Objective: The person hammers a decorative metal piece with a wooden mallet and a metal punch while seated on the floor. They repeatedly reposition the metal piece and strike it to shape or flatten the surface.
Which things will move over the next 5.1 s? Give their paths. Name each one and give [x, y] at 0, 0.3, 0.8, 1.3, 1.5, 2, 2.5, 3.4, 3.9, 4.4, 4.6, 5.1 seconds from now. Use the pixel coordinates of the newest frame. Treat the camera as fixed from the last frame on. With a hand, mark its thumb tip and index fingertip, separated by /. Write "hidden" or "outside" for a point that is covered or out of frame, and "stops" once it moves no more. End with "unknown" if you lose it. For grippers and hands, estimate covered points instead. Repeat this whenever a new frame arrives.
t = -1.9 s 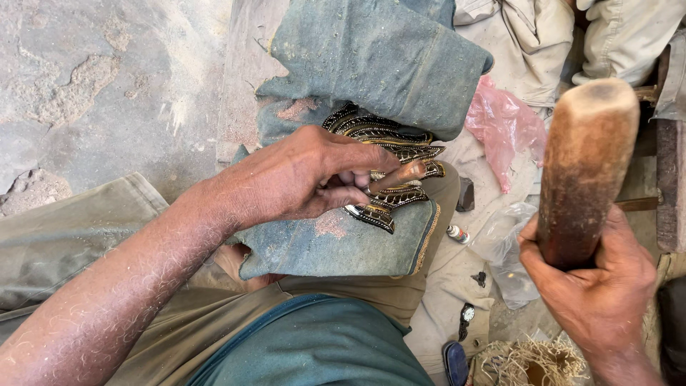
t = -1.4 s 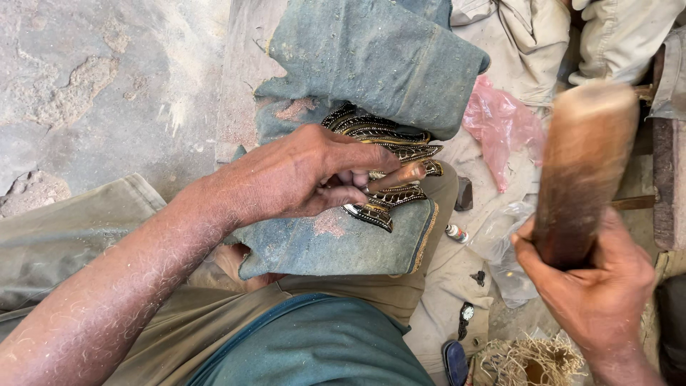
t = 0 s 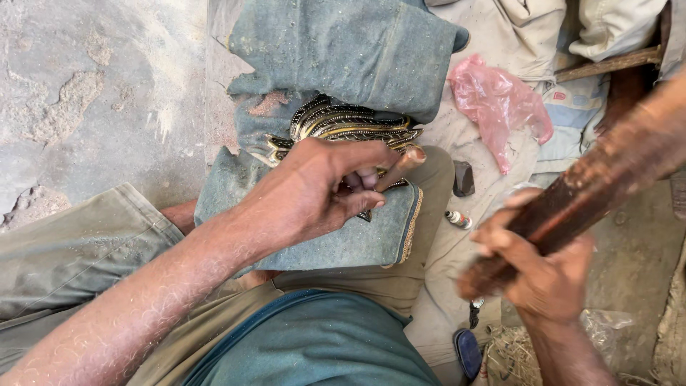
wooden mallet stick: [579, 193] [555, 213] [501, 224] [503, 231] [517, 240] [584, 245] [499, 257] [516, 254] [527, 251] [492, 242] [542, 246] [503, 230]
wood-handled metal punch: [397, 172] [412, 168] [427, 200] [420, 203] [420, 205] [419, 208] [414, 216] [420, 210] [418, 210] [417, 206] [419, 205] [409, 202]
left hand: [380, 203]/[400, 164] [390, 202]/[403, 166] [397, 220]/[436, 185] [392, 223]/[429, 184] [387, 221]/[424, 188] [389, 227]/[416, 195] [385, 235]/[427, 202] [386, 227]/[421, 199] [384, 223]/[412, 198] [380, 221]/[412, 192] [384, 222]/[417, 192] [379, 222]/[408, 189]
right hand: [495, 236]/[513, 206] [483, 267]/[497, 229] [491, 286]/[513, 256] [497, 288]/[521, 268] [505, 293]/[530, 271] [498, 293]/[520, 274] [490, 293]/[514, 277] [493, 290]/[516, 273] [477, 287]/[500, 276] [483, 289]/[504, 272] [486, 286]/[504, 271] [496, 279]/[509, 264]

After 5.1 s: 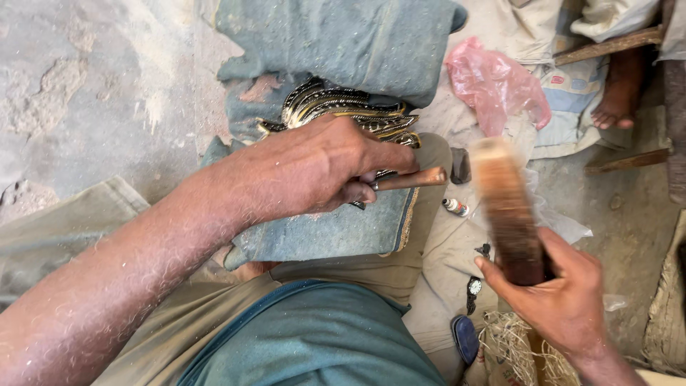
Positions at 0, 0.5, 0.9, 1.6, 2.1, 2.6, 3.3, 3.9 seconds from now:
wooden mallet stick: [507, 212] [602, 164] [493, 180] [554, 209] [538, 194] [584, 226] [581, 216] [494, 209]
wood-handled metal punch: [409, 180] [368, 104] [402, 151] [411, 170] [402, 171] [406, 180] [405, 186] [406, 188]
left hand: [378, 202]/[409, 167] [363, 165]/[379, 113] [375, 184]/[393, 150] [381, 196]/[411, 161] [374, 191]/[402, 164] [374, 203]/[404, 169] [374, 207]/[411, 172] [368, 204]/[405, 172]
right hand: [499, 263]/[513, 247] [498, 217]/[516, 201] [450, 222]/[471, 187] [485, 212]/[512, 186] [460, 239]/[486, 212] [477, 243]/[505, 224] [484, 238]/[506, 219] [485, 237]/[504, 212]

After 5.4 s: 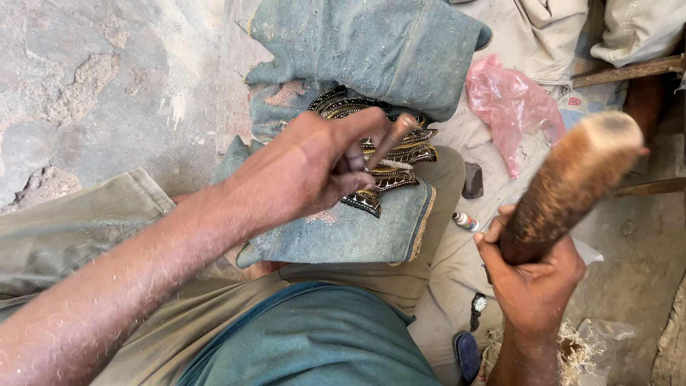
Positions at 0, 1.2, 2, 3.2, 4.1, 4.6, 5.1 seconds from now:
wooden mallet stick: [566, 188] [465, 107] [490, 90] [605, 142] [500, 77] [469, 121] [469, 118]
wood-handled metal punch: [389, 143] [371, 133] [374, 134] [371, 134] [367, 126] stops
left hand: [370, 177]/[380, 146] [358, 178]/[370, 123] [358, 179]/[368, 130] [356, 178]/[370, 125] [356, 175]/[364, 124] stops
right hand: [483, 234]/[507, 210] [521, 164]/[515, 116] [529, 164]/[524, 131] [558, 183]/[585, 141] [553, 173]/[547, 137] [549, 177]/[539, 136] [549, 172]/[544, 122]

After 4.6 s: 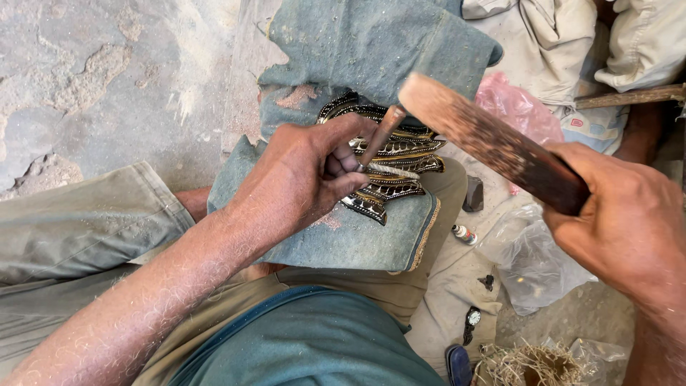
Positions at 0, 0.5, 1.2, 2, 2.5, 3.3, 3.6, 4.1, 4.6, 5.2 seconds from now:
wooden mallet stick: [493, 143] [497, 141] [590, 105] [460, 238] [412, 298] stops
wood-handled metal punch: [382, 135] [383, 137] [383, 142] [309, 124] [308, 143] [460, 183] [511, 168] [496, 122] [509, 107] [486, 107]
dark sharpening stone: [473, 194] [473, 194] [473, 194] [473, 194] [475, 189] [449, 62] [449, 62] [451, 71] [447, 63] [442, 67]
left hand: [366, 181]/[376, 136] [365, 181]/[376, 138] [363, 185]/[372, 144] [334, 177]/[320, 115] [333, 199]/[312, 160] [400, 187]/[459, 119] [444, 137]/[536, 111] [435, 104]/[454, 37] [434, 95]/[454, 31] [425, 102]/[449, 45]
right hand: [548, 196]/[541, 157] [549, 192]/[547, 144] [537, 192]/[539, 154] [448, 262]/[461, 235] [463, 208]/[486, 206] [468, 120]/[497, 77] [469, 165]/[480, 130] [478, 120]/[483, 92] [477, 111]/[476, 85] [471, 100]/[471, 79]

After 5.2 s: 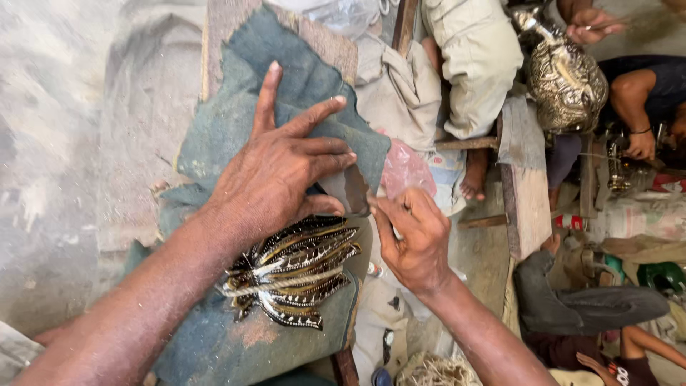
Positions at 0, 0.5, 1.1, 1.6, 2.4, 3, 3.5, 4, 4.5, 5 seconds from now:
wood-handled metal punch: [388, 220] [383, 220] [389, 232] [383, 213] [403, 266] [397, 239] [384, 229] [384, 225] [392, 240] [384, 284]
dark sharpening stone: [346, 189] [345, 191] [352, 199] [348, 199] [391, 216] [333, 191] [330, 187] [328, 180] [396, 241] [396, 241]
left hand: [335, 222]/[348, 164] [338, 221]/[352, 163] [340, 228]/[354, 171] [341, 228]/[354, 172] [383, 199]/[405, 131] [334, 235]/[344, 164] [336, 234]/[345, 168] [339, 234]/[348, 172] [391, 285]/[399, 168] [374, 221]/[428, 165]
right hand: [375, 210]/[372, 198] [370, 206]/[368, 194] [370, 205]/[370, 196] [371, 202]/[371, 192] [393, 263]/[398, 251] [378, 230]/[381, 214] [377, 226]/[369, 210] [376, 222]/[369, 206] [382, 233]/[383, 213] [380, 282]/[366, 265]

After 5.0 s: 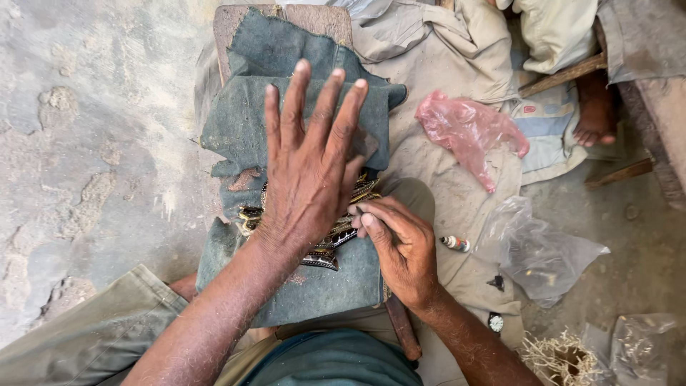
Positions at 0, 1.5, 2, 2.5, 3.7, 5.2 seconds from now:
wood-handled metal punch: [375, 222] [448, 275] hidden hidden hidden hidden
lotus-shaped engraved metal piece: [322, 236] [322, 236] [322, 236] [299, 217] [312, 233] [310, 214]
left hand: [354, 160]/[357, 80] [303, 300]/[327, 283] [300, 294]/[313, 274] [270, 214]/[241, 183] [285, 264]/[257, 220] [365, 360]/[390, 336]
right hand: [367, 219]/[356, 205] [483, 233]/[453, 245] [417, 246]/[404, 228] [368, 199]/[361, 189] [385, 229]/[397, 191] [379, 224]/[382, 207]

